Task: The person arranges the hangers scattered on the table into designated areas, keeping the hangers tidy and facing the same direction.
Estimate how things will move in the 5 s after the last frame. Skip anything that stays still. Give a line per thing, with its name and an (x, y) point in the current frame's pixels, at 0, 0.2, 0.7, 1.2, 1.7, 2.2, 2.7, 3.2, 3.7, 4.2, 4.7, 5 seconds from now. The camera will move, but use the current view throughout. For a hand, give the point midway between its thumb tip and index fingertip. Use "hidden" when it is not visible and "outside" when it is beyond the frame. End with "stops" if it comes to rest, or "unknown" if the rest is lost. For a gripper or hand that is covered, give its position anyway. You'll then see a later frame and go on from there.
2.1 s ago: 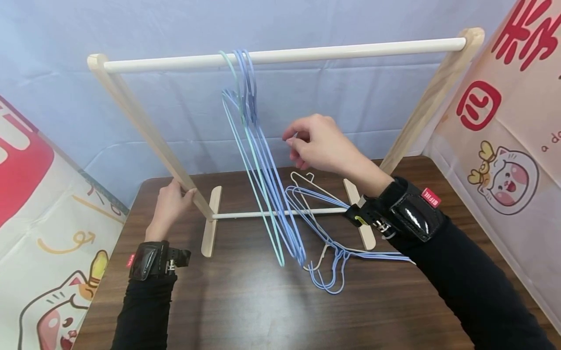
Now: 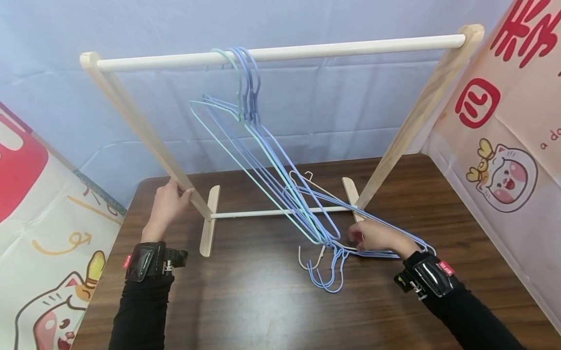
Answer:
blue wire hanger: (352, 227) (352, 227) (353, 226) (353, 227) (353, 227) (354, 225) (356, 220) (359, 214) (361, 209) (361, 211) (361, 209) (356, 205)
right hand: (364, 245) (364, 249) (365, 252) (364, 252) (365, 252) (367, 250) (364, 242) (373, 227) (380, 214) (383, 206) (377, 199) (373, 194)

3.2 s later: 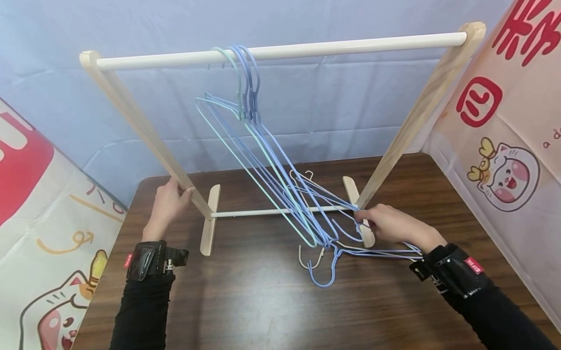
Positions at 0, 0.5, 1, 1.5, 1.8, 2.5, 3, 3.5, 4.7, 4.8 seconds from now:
blue wire hanger: (359, 214) (360, 209) (360, 211) (359, 208) (354, 203) (339, 185) (321, 164) (316, 147) (292, 153) (290, 153)
right hand: (373, 226) (381, 214) (383, 206) (378, 198) (374, 193) (355, 173) (340, 151) (334, 133) (302, 123) (300, 123)

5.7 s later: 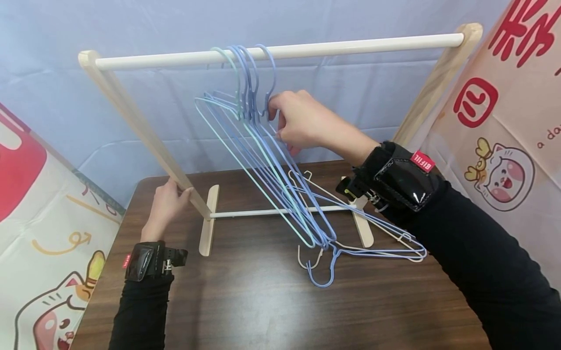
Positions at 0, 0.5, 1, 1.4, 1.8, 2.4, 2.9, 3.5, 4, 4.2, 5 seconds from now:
right hand: (283, 127) (284, 128) (297, 131) (300, 142) (306, 155) (322, 173) (339, 194) (348, 229) (353, 246) (354, 250) (360, 250)

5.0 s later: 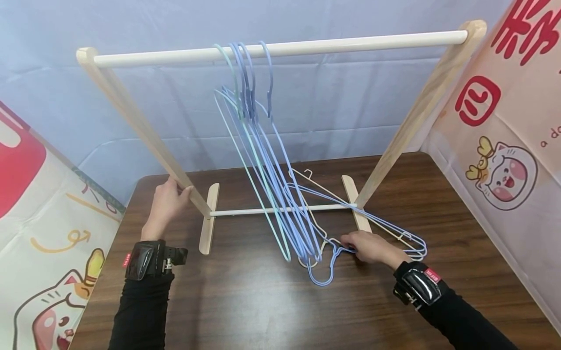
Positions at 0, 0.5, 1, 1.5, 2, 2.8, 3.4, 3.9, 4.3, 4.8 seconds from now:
blue wire hanger: (350, 227) (351, 226) (353, 225) (354, 218) (356, 213) (355, 216) (355, 215) (356, 203) (351, 193) (338, 177)
right hand: (360, 250) (363, 250) (367, 246) (372, 237) (375, 224) (380, 216) (383, 213) (384, 201) (378, 191) (370, 175)

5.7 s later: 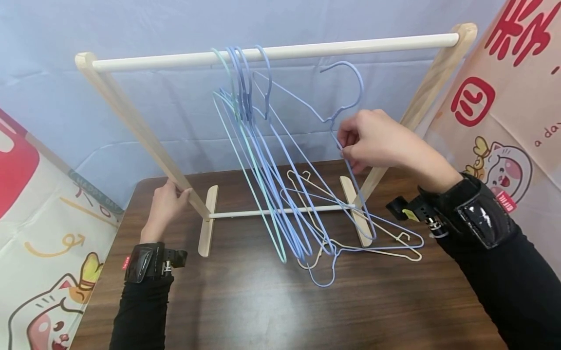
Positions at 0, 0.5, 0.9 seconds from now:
blue wire hanger: (320, 149) (312, 136) (301, 136)
right hand: (351, 153) (339, 140) (326, 137)

